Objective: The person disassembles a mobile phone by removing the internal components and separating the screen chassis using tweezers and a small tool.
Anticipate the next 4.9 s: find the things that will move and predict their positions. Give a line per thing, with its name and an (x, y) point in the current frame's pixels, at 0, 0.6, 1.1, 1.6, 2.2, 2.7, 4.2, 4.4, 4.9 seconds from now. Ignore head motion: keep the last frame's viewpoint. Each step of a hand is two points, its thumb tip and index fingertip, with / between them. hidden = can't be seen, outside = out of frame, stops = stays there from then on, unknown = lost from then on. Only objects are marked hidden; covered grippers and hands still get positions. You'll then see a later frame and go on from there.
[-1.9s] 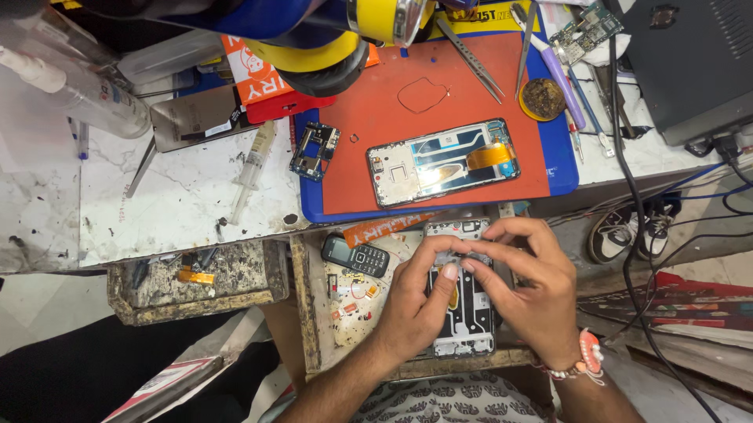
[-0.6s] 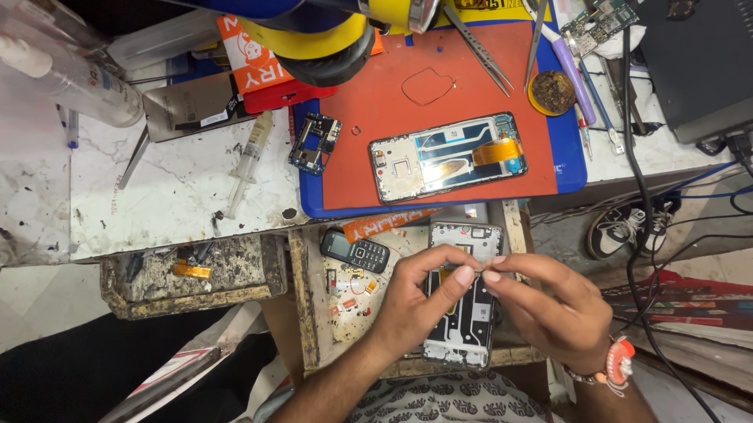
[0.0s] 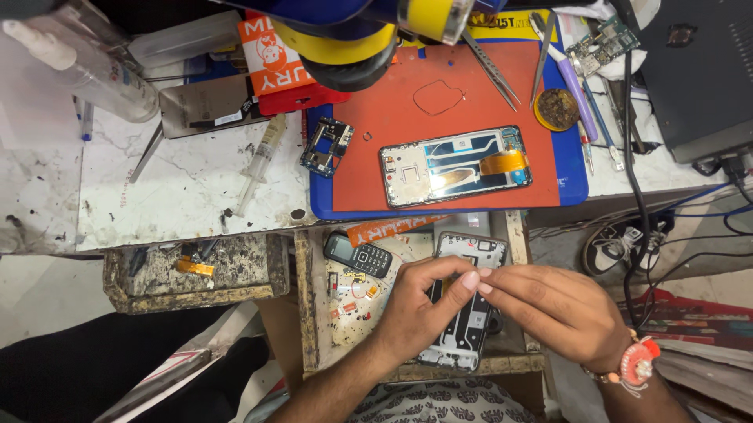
grey phone midframe with black panels: (462, 301) (444, 310) (447, 312) (447, 312) (449, 312) (445, 304) (408, 293) stops
small square camera module: (480, 280) (406, 171) (405, 170) (401, 169) (405, 170) stops
left hand: (476, 278)/(480, 277) (454, 274)/(465, 291) (462, 282)/(470, 294) (461, 284)/(471, 297) (462, 286)/(473, 294) (461, 280)/(462, 282) (424, 269)/(385, 190) (423, 273)/(387, 197) (421, 270)/(383, 189)
right hand: (505, 309)/(486, 276) (419, 172)/(399, 156) (420, 171)/(398, 161) (420, 197)/(402, 160) (415, 188)/(405, 165) (420, 188)/(421, 174) (427, 191)/(419, 180) (428, 193)/(420, 182) (426, 185)/(422, 167)

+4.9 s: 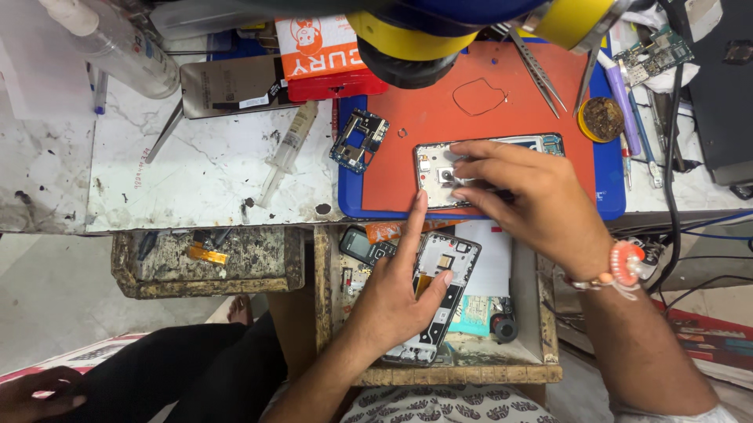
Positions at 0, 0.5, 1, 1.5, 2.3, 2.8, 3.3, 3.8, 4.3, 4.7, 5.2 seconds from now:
grey phone midframe with black panels: (433, 297) (428, 286) (430, 280) (428, 279) (427, 278) (422, 282) (454, 301) (480, 323) (474, 311) (459, 306) (458, 299)
left hand: (448, 276)/(416, 189) (442, 271)/(424, 181) (447, 259)/(428, 169) (446, 260)/(425, 171) (445, 256)/(426, 168) (444, 257)/(427, 167) (461, 275)/(428, 204) (453, 331)/(441, 224) (442, 328)/(436, 219) (435, 315)/(426, 227) (436, 308)/(411, 221)
right hand: (465, 190)/(462, 171) (469, 166)/(466, 158) (463, 162)/(462, 155) (463, 163)/(461, 156) (467, 171)/(454, 160) (466, 172)/(453, 161) (507, 259)/(511, 218) (499, 311)/(521, 251) (489, 299)/(507, 243) (484, 301)/(491, 251) (482, 300)/(489, 248)

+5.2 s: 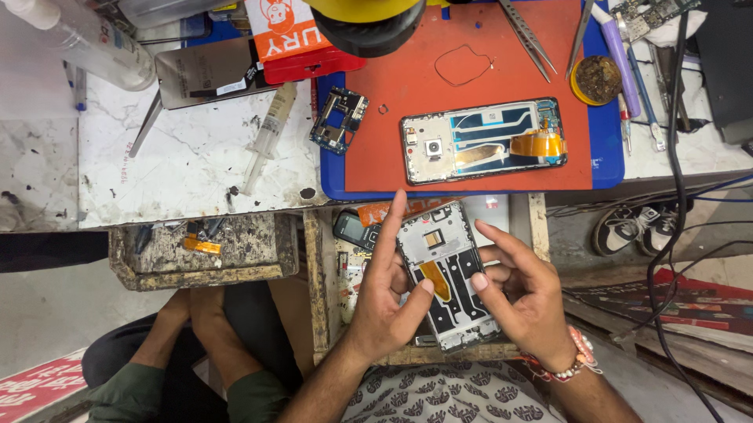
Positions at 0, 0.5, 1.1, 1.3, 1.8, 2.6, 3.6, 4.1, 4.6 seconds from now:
grey phone midframe with black panels: (449, 277) (453, 282) (428, 249) (487, 254) (477, 255) (474, 253) (461, 251) stops
left hand: (425, 287)/(396, 200) (423, 292)/(396, 196) (404, 268)/(350, 198) (422, 268)/(390, 204) (392, 261)/(400, 205) (386, 255)/(398, 211) (386, 240)/(407, 208) (418, 260)/(412, 217) (414, 261)/(411, 222)
right hand: (476, 278)/(481, 224) (480, 280)/(481, 226) (483, 283)/(487, 230) (564, 247)/(582, 217) (602, 266)/(561, 208) (586, 272)/(563, 205) (533, 263)/(548, 197) (536, 262)/(566, 201) (543, 333)/(638, 273)

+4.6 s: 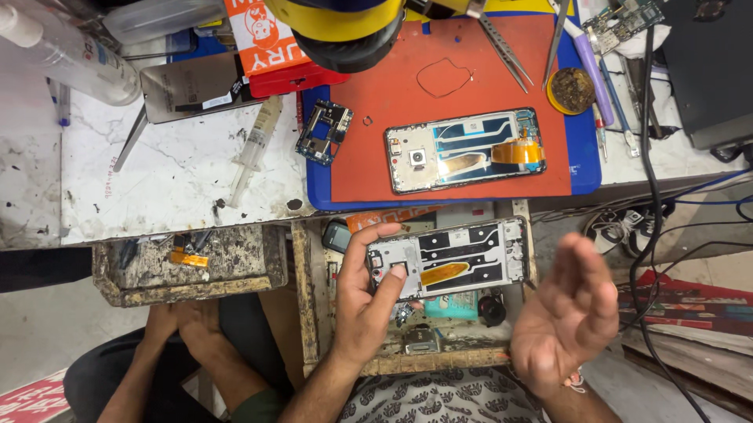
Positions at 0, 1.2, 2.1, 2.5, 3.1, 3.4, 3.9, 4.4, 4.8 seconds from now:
grey phone midframe with black panels: (447, 260) (446, 277) (410, 339) (434, 324) (436, 323) (437, 323) (444, 313) (444, 312) (424, 295)
left hand: (402, 269)/(397, 230) (362, 257)/(387, 214) (325, 235)/(432, 239) (370, 256)/(451, 237) (379, 266)/(436, 260) (384, 268)/(442, 267) (399, 275)/(447, 278) (398, 274)/(447, 278) (373, 275)/(443, 252)
right hand: (529, 338)/(618, 277) (491, 306)/(565, 230) (454, 374)/(452, 379) (461, 362)/(463, 369) (454, 362)/(457, 372) (457, 350)/(451, 374) (461, 337)/(445, 370) (459, 336)/(440, 366) (448, 349)/(468, 349)

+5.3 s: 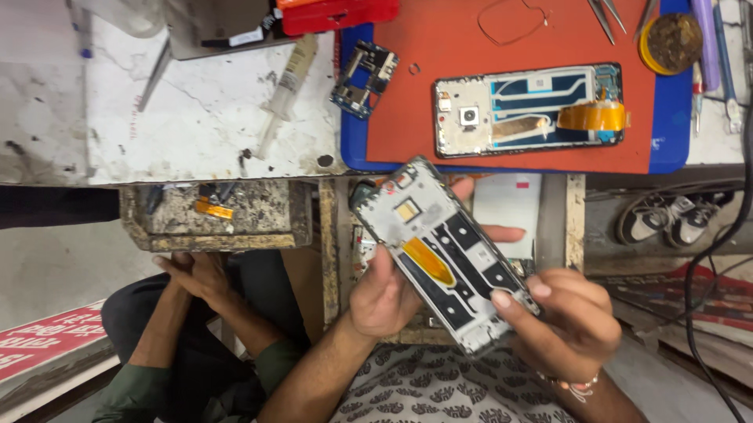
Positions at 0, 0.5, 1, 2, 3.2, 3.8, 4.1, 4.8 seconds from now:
grey phone midframe with black panels: (445, 255) (428, 250) (434, 255) outside outside stops
small blue phone motherboard: (364, 79) (364, 79) (364, 79) (364, 79) (364, 79) (360, 78) (368, 103) (507, 229)
left hand: (384, 244)/(461, 180) (400, 269)/(406, 174) (413, 272)/(426, 184) (498, 288)/(474, 280) (473, 252)/(467, 254) (378, 108)/(307, 39) (379, 138)/(305, 81) (464, 239)/(495, 217)
right hand: (493, 296)/(500, 294) (513, 286)/(587, 268) (504, 295)/(528, 247) outside (612, 220)/(620, 202) (479, 284)/(473, 269) (492, 268)/(479, 249) (541, 232)/(543, 197)

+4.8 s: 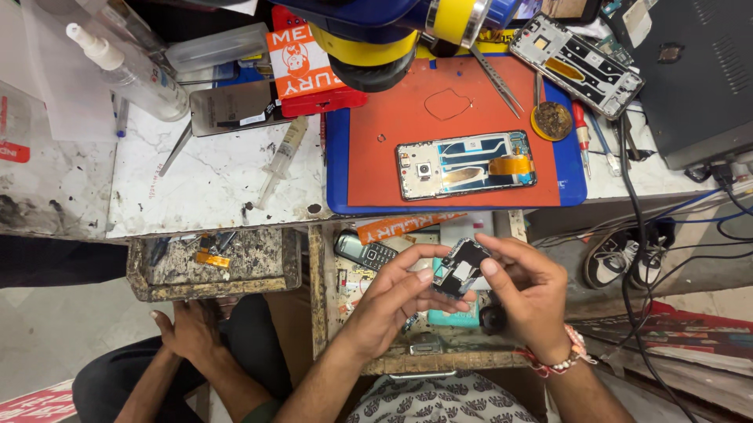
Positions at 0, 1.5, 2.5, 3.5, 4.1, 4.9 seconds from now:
small blue phone motherboard: (461, 267) (414, 177) (409, 175) (380, 224) (393, 235) (396, 238)
pointed metal tweezers: (497, 80) (497, 80) (497, 80) (521, 204) (452, 217) (448, 217)
left hand: (426, 272)/(450, 256) (468, 342)/(468, 277) (468, 342)/(470, 278) (405, 250)/(383, 183) (423, 252)/(393, 192) (427, 259)/(396, 195)
right hand: (486, 265)/(483, 238) (406, 142)/(410, 136) (411, 163)/(412, 156) (477, 204)/(488, 191) (435, 212)/(427, 196) (437, 218)/(423, 199)

